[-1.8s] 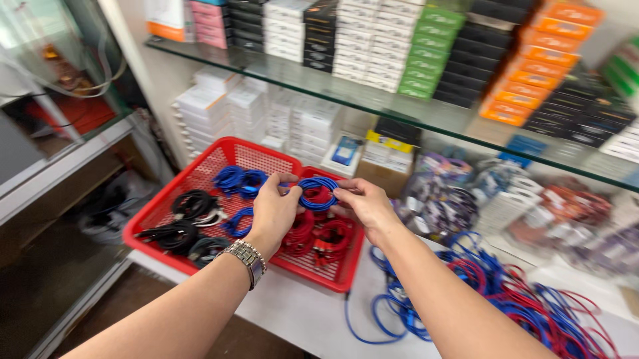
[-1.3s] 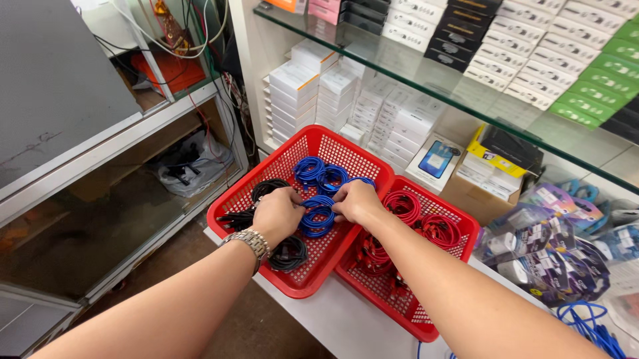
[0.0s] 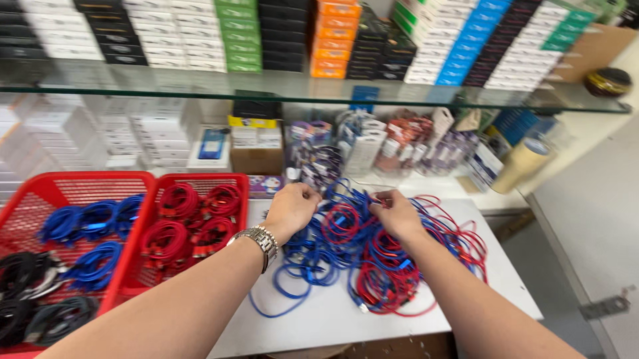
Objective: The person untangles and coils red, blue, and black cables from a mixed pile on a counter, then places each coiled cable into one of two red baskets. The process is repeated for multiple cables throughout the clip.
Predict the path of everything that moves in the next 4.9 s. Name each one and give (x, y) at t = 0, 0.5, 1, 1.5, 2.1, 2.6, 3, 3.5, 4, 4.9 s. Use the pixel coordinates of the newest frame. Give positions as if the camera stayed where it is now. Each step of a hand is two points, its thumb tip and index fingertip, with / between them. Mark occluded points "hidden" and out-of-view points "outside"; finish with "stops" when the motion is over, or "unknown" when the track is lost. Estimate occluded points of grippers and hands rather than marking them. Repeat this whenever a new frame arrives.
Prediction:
tangled pile of red and blue cables: (367, 249) (381, 248) (376, 235) (362, 237) (363, 241) (356, 241) (376, 242) (362, 247) (357, 248) (368, 261)
red cable: hidden hidden hidden hidden hidden (340, 166) (310, 201) (331, 208) (364, 162) (282, 181)
left hand: (317, 196)/(315, 202) (392, 238)/(366, 229) (350, 187)/(351, 177) (287, 216)/(284, 204) (297, 239)/(290, 223) (281, 211)/(281, 198) (308, 164)/(310, 189) (292, 216)/(300, 206) (296, 222)/(267, 202) (253, 158)/(259, 158)
right hand: (371, 207)/(380, 197) (405, 245)/(427, 224) (372, 196)/(379, 158) (404, 208)/(406, 198) (339, 220)/(355, 179) (349, 168)/(345, 172) (312, 219)/(313, 207) (352, 201)/(363, 194) (378, 154)/(369, 157) (453, 181)/(443, 189)

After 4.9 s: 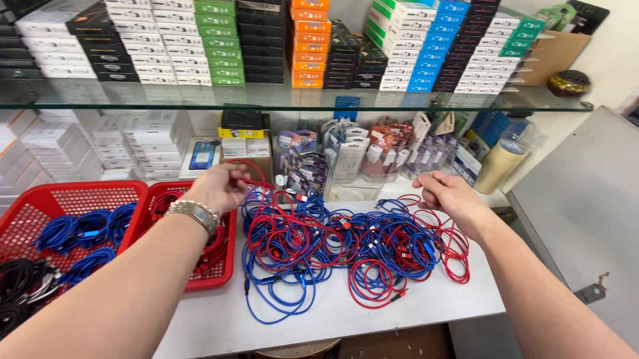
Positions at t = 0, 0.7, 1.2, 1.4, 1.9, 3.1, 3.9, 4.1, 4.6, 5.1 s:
red cable: (262, 184) (308, 172) (308, 143) (317, 129) (315, 154) (365, 165) (367, 157) (348, 166) (363, 136) (400, 148)
left hand: (235, 166)/(241, 166) (266, 184)/(269, 203) (313, 177)/(316, 190) (317, 147)/(332, 161) (329, 205)/(317, 209) (325, 206)/(301, 213) (367, 169)/(362, 175) (349, 164)/(343, 172) (314, 159)/(311, 160) (343, 186)/(339, 178)
right hand: (417, 176)/(410, 185) (333, 162)/(332, 164) (322, 145)/(318, 133) (325, 214)/(320, 210) (335, 159)/(327, 175) (411, 151)/(403, 159) (374, 193)/(366, 182) (361, 217)/(359, 211) (423, 179)/(415, 184) (465, 182)/(455, 187)

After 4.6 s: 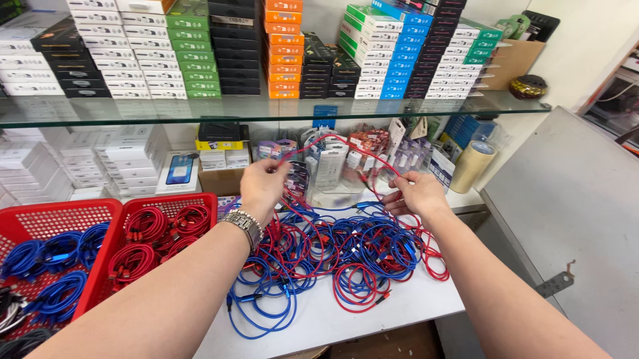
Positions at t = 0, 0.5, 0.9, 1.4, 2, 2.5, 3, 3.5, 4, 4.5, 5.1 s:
red cable: (337, 142) (373, 151) (386, 175) (349, 194) (395, 199) (354, 184) (334, 176) (359, 189) (362, 173) (360, 169) (286, 178)
left hand: (290, 166)/(288, 167) (322, 191)/(318, 184) (372, 206)/(375, 215) (343, 150)/(344, 139) (360, 177)/(361, 163) (364, 162)/(372, 163) (245, 161)/(254, 166) (346, 188)/(341, 201) (335, 174)/(342, 190) (339, 181)/(356, 196) (281, 144)/(294, 145)
right hand: (397, 179)/(389, 184) (436, 179)/(427, 185) (407, 178)/(397, 179) (415, 173)/(408, 183) (447, 199)/(436, 205) (368, 195)/(368, 189) (412, 208)/(410, 215) (381, 193)/(374, 201) (403, 177)/(391, 183) (408, 151)/(403, 153) (331, 217)/(325, 225)

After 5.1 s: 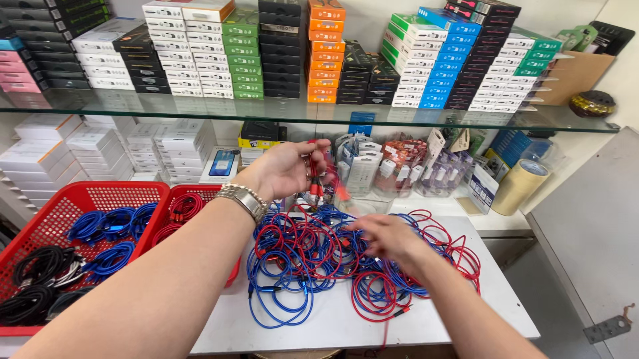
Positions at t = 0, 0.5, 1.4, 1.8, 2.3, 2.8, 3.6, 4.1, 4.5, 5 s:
red cable: (318, 179) (322, 192) (370, 165) (363, 206) (366, 177) (390, 216) (357, 196) (345, 144) (325, 203) (335, 154)
left hand: (316, 146)/(328, 149) (335, 156)/(346, 161) (378, 135)/(392, 143) (371, 195)/(365, 217) (382, 163)/(384, 175) (398, 192)/(393, 206) (361, 193)/(348, 193) (333, 121)/(346, 122) (332, 195)/(318, 206) (324, 127)/(333, 130)
right hand: (358, 222)/(352, 230) (301, 249)/(291, 261) (357, 222)/(346, 232) (436, 191)/(426, 198) (357, 230)/(343, 238) (418, 216)/(411, 225) (409, 222)/(395, 229) (367, 215)/(356, 223) (357, 208)/(348, 211) (354, 208)/(341, 209)

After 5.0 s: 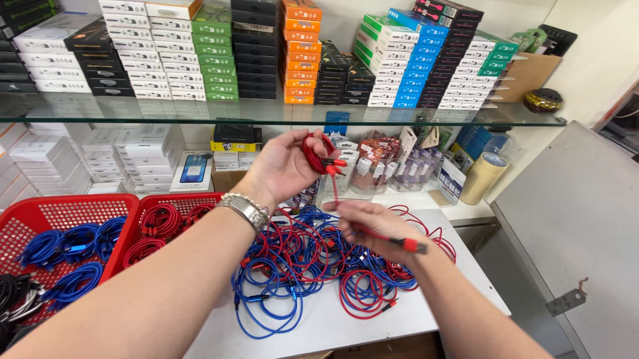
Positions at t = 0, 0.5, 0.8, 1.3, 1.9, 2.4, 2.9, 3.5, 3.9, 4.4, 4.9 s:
red cable: (318, 155) (329, 218) (332, 211) (344, 205) (342, 196) (331, 184) (283, 200) (195, 238) (192, 246) stops
left hand: (306, 128)/(315, 130) (340, 206)/(329, 225) (351, 183)/(342, 196) (340, 206)/(344, 212) (332, 199)/(333, 197) (321, 185)/(329, 179) (271, 196)/(279, 199) (172, 242)/(173, 241) (167, 244)/(166, 240) (246, 209)/(246, 210) (355, 221)/(358, 224)
right hand: (340, 208)/(326, 209) (345, 221)/(349, 223) (351, 203)/(339, 200) (373, 220)/(371, 215) (367, 198)/(369, 181) (360, 206)/(351, 202) (299, 195)/(296, 187) (203, 230)/(207, 222) (196, 239)/(198, 227) (253, 213)/(258, 214) (381, 230)/(381, 231)

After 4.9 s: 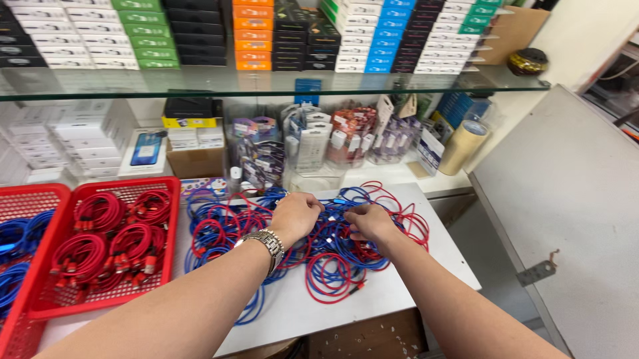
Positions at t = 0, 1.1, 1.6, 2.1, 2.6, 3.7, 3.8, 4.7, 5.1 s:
loose blue cable: (334, 211) (338, 206) (339, 208) (310, 210) (304, 185) (241, 208) (261, 206) (289, 182) (295, 188)
left hand: (316, 206)/(321, 209) (337, 214)/(330, 214) (314, 185)/(322, 197) (291, 206)/(294, 212) (282, 151)/(296, 156) (257, 185)/(266, 204) (274, 196)/(282, 200) (275, 162)/(280, 173) (274, 180)/(272, 185)
right hand: (346, 214)/(348, 213) (350, 211)/(347, 206) (364, 174)/(358, 172) (334, 224)/(340, 218) (345, 186)/(346, 214) (239, 234)/(245, 218) (265, 229)/(256, 235) (315, 179)/(305, 178) (382, 178)/(372, 184)

